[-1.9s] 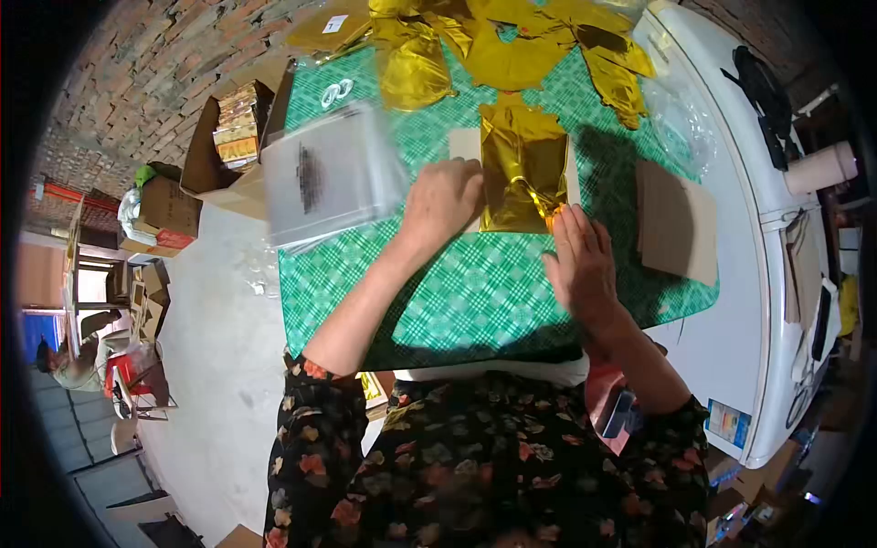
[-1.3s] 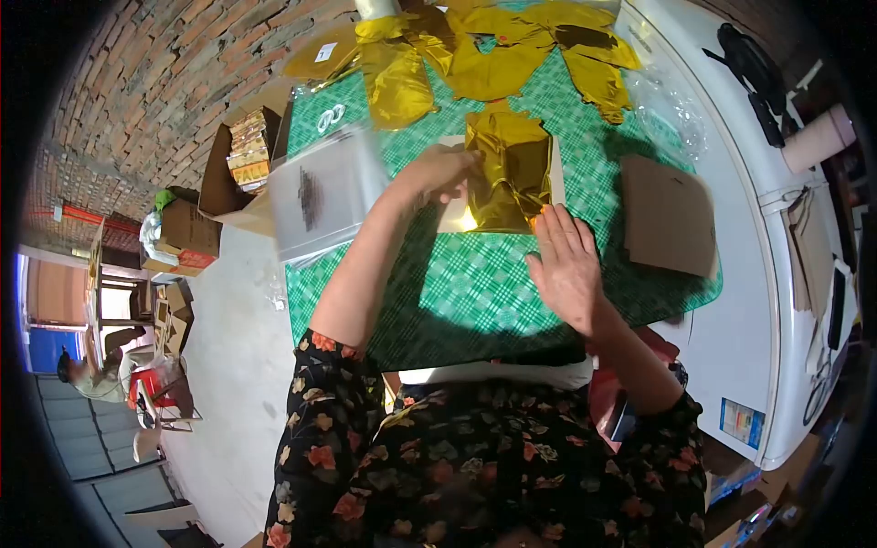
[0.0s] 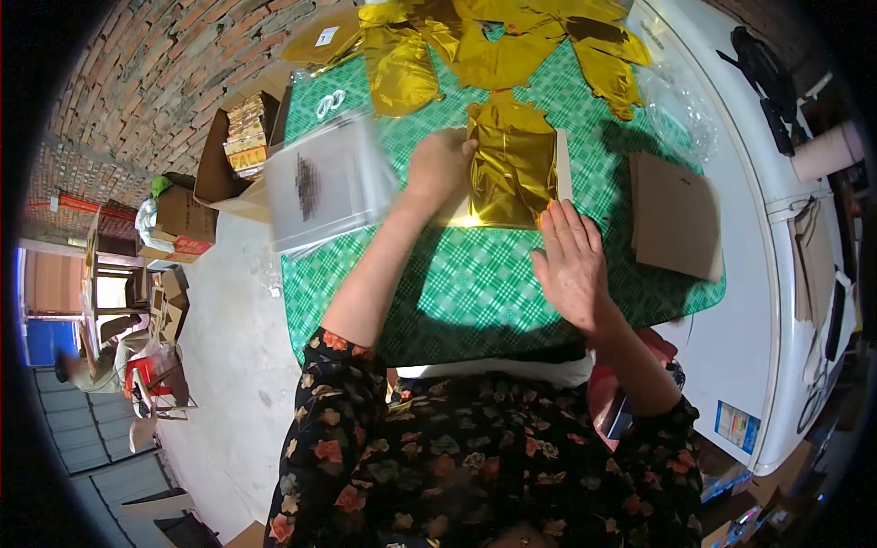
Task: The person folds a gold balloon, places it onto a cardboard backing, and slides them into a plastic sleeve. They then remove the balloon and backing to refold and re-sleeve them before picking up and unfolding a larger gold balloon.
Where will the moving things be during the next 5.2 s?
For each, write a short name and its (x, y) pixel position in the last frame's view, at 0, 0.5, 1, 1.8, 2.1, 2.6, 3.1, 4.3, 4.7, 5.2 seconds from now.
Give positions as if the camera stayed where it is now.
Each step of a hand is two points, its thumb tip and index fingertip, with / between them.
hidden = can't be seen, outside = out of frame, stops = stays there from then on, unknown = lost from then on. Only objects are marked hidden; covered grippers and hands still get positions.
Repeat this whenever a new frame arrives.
gold foil balloon: (513, 166) (514, 159) (512, 159) (510, 154) (509, 152) (506, 154) (509, 161) (509, 192) (505, 239) (491, 255)
cardboard backing card: (502, 175) (502, 175) (502, 175) (502, 175) (502, 175) (502, 175) (502, 175) (503, 199) (498, 246) (485, 267)
left hand: (474, 140)/(461, 129) (537, 210)/(538, 160) (546, 230)/(557, 185) (546, 230)/(550, 196) (547, 229)/(553, 199) (546, 230)/(551, 196) (548, 228)/(562, 192) (471, 155)/(445, 111) (481, 211)/(459, 166) (464, 231)/(441, 231)
right hand: (535, 257)/(549, 216) (535, 258)/(550, 214) (534, 259)/(548, 219) (545, 225)/(546, 193) (543, 182)/(549, 160) (516, 181)/(504, 155) (503, 127)/(499, 97) (499, 136)/(511, 139) (494, 169)/(503, 171) (486, 193)/(497, 162)

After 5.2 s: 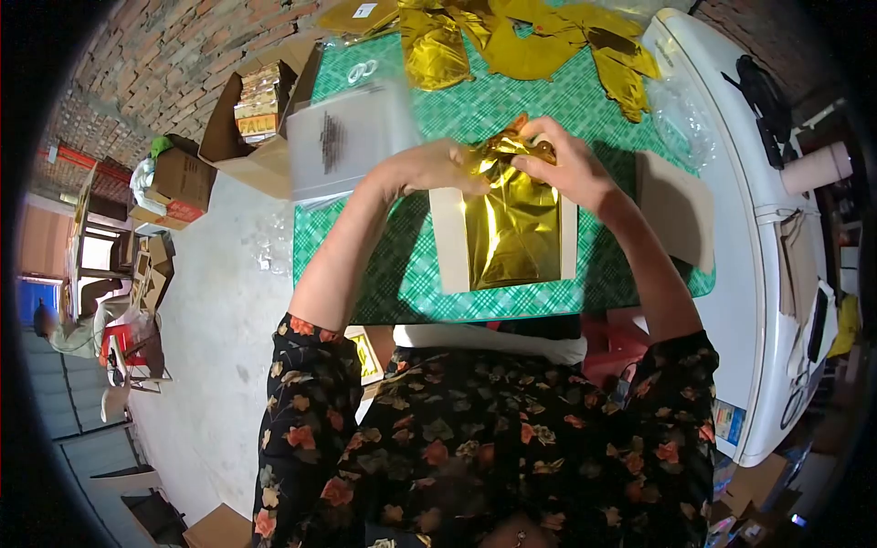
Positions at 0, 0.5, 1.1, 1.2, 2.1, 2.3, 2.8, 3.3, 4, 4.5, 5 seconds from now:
gold foil balloon: (514, 216) (542, 139) (508, 274) stops
cardboard backing card: (504, 230) (528, 141) (501, 252) stops
left hand: (491, 192)/(467, 192) (488, 149)/(476, 136) (468, 303)/(481, 291) (469, 310)/(482, 292) (533, 233)/(558, 206) (535, 233)/(558, 206) (530, 231)/(554, 206) (532, 235)/(566, 212) (532, 251)/(559, 224) (526, 258)/(551, 228) (520, 272)/(551, 244)
right hand: (516, 158)/(527, 135) (587, 165)/(587, 143) (559, 294)/(544, 271) (547, 304)/(531, 284) (545, 301)/(536, 283) (548, 304)/(537, 280) (544, 277)/(548, 239) (544, 276)/(547, 247) (547, 275)/(548, 247) (558, 261)/(560, 222) (554, 260)/(561, 221)

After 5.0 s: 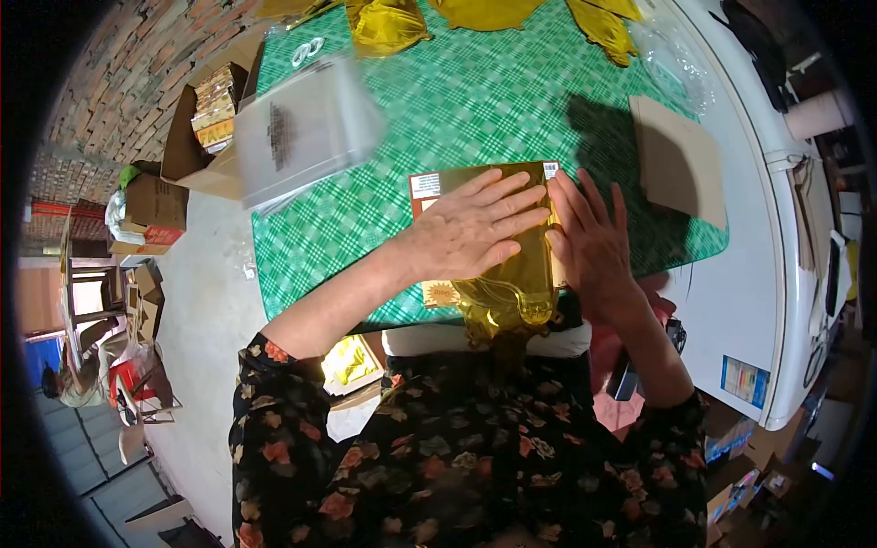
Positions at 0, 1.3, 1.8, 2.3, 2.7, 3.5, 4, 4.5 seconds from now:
cardboard backing card: (488, 233) (488, 233) (488, 233) (488, 233) (490, 239) (596, 344) (496, 81) (480, 88)
left hand: (514, 251)/(547, 213) (518, 222)/(540, 170) (530, 214)/(554, 177) (516, 243)/(543, 204) (520, 251)/(542, 210) (529, 259)/(546, 216) (530, 263)/(548, 217) (528, 255)/(548, 213)
right hand: (553, 231)/(556, 184) (551, 270)/(549, 214) (549, 271)/(547, 211) (558, 276)/(562, 212) (575, 292)/(566, 258) (696, 329)/(691, 315) (570, 71)/(568, 67) (586, 256)/(576, 264)

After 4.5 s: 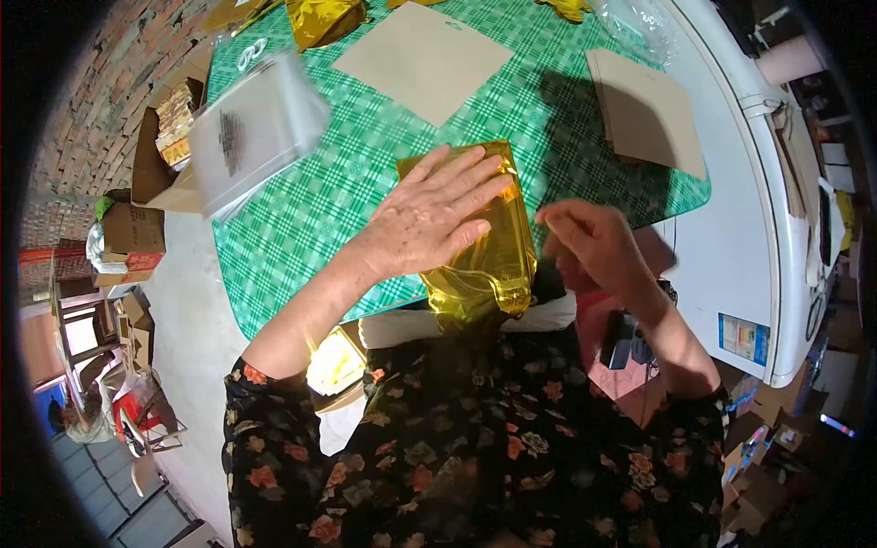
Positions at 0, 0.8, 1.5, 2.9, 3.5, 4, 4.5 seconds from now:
gold foil balloon: (474, 238) (456, 240) (467, 236) (483, 237) stops
left hand: (487, 225)/(505, 177) (459, 168)/(471, 122) (462, 169)/(475, 135) (466, 198)/(483, 153) (495, 200)/(515, 159) (497, 204)/(516, 161) (491, 203)/(514, 167)
right hand: (551, 217)/(543, 228) (515, 206)/(516, 233) (524, 230)/(540, 208) (521, 189)/(530, 188) (521, 187)/(531, 187) (535, 203)/(532, 173) (533, 216)/(523, 195)

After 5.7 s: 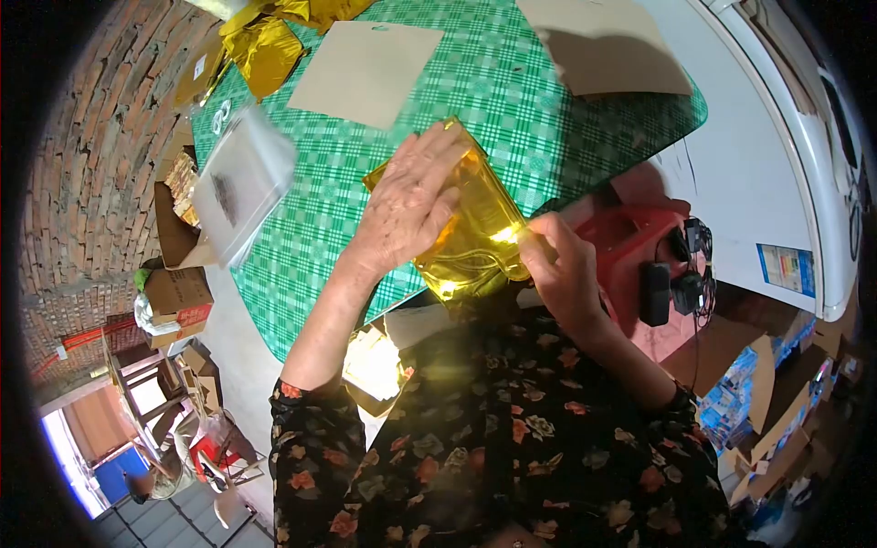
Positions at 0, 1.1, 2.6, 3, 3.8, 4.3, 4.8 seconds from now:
gold foil balloon: (463, 222) (449, 223) (415, 207) (414, 219) (419, 233) (423, 237) (426, 249)
cardboard backing card: (366, 73) (366, 73) (354, 43) (341, 44) (342, 158) (359, 160) (355, 169)
left hand: (449, 191)/(463, 142) (448, 200)/(461, 152) (399, 183)/(403, 132) (400, 186)/(404, 134) (396, 188)/(384, 138) (402, 180)/(401, 136) (406, 186)/(400, 137)
right hand: (520, 238)/(532, 236) (509, 239)/(519, 230) outside outside (330, 121)/(336, 110) (336, 116)/(331, 107) (500, 273)/(445, 228)

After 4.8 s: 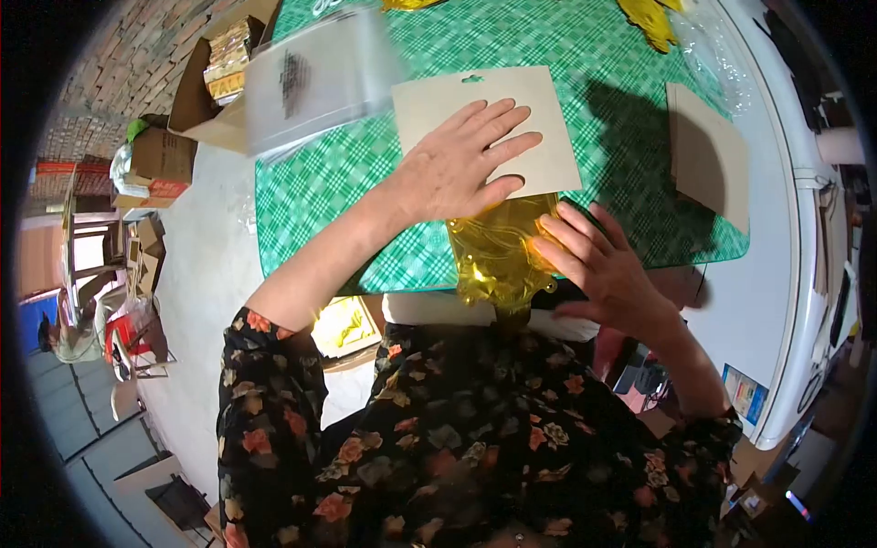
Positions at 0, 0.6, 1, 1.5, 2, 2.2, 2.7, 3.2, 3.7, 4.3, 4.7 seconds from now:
gold foil balloon: (502, 249) (507, 204) (504, 161) (513, 171) (499, 243) (498, 261) (504, 262) (506, 219) (505, 166) stops
cardboard backing card: (486, 140) (481, 133) (480, 131) (487, 136) (498, 145) (492, 146) (492, 148) (487, 144) (500, 144) (507, 139) (507, 139)
left hand: (517, 183)/(538, 137) (513, 159)/(533, 122) (487, 164)/(503, 129) (497, 181)/(512, 159) (476, 169)/(499, 137) (476, 188)/(493, 155) (474, 195)/(493, 173) (432, 238)/(446, 206) (461, 200)/(448, 195) (478, 192)/(465, 154) (551, 253)/(539, 171)
right hand: (555, 302)/(537, 242) (534, 214)/(519, 195) (512, 146)/(515, 155) (567, 251)/(564, 177) (562, 242)/(553, 213) (560, 240)/(552, 214) (563, 238)/(552, 215) (555, 216)/(559, 206) (554, 198)/(566, 207) stops

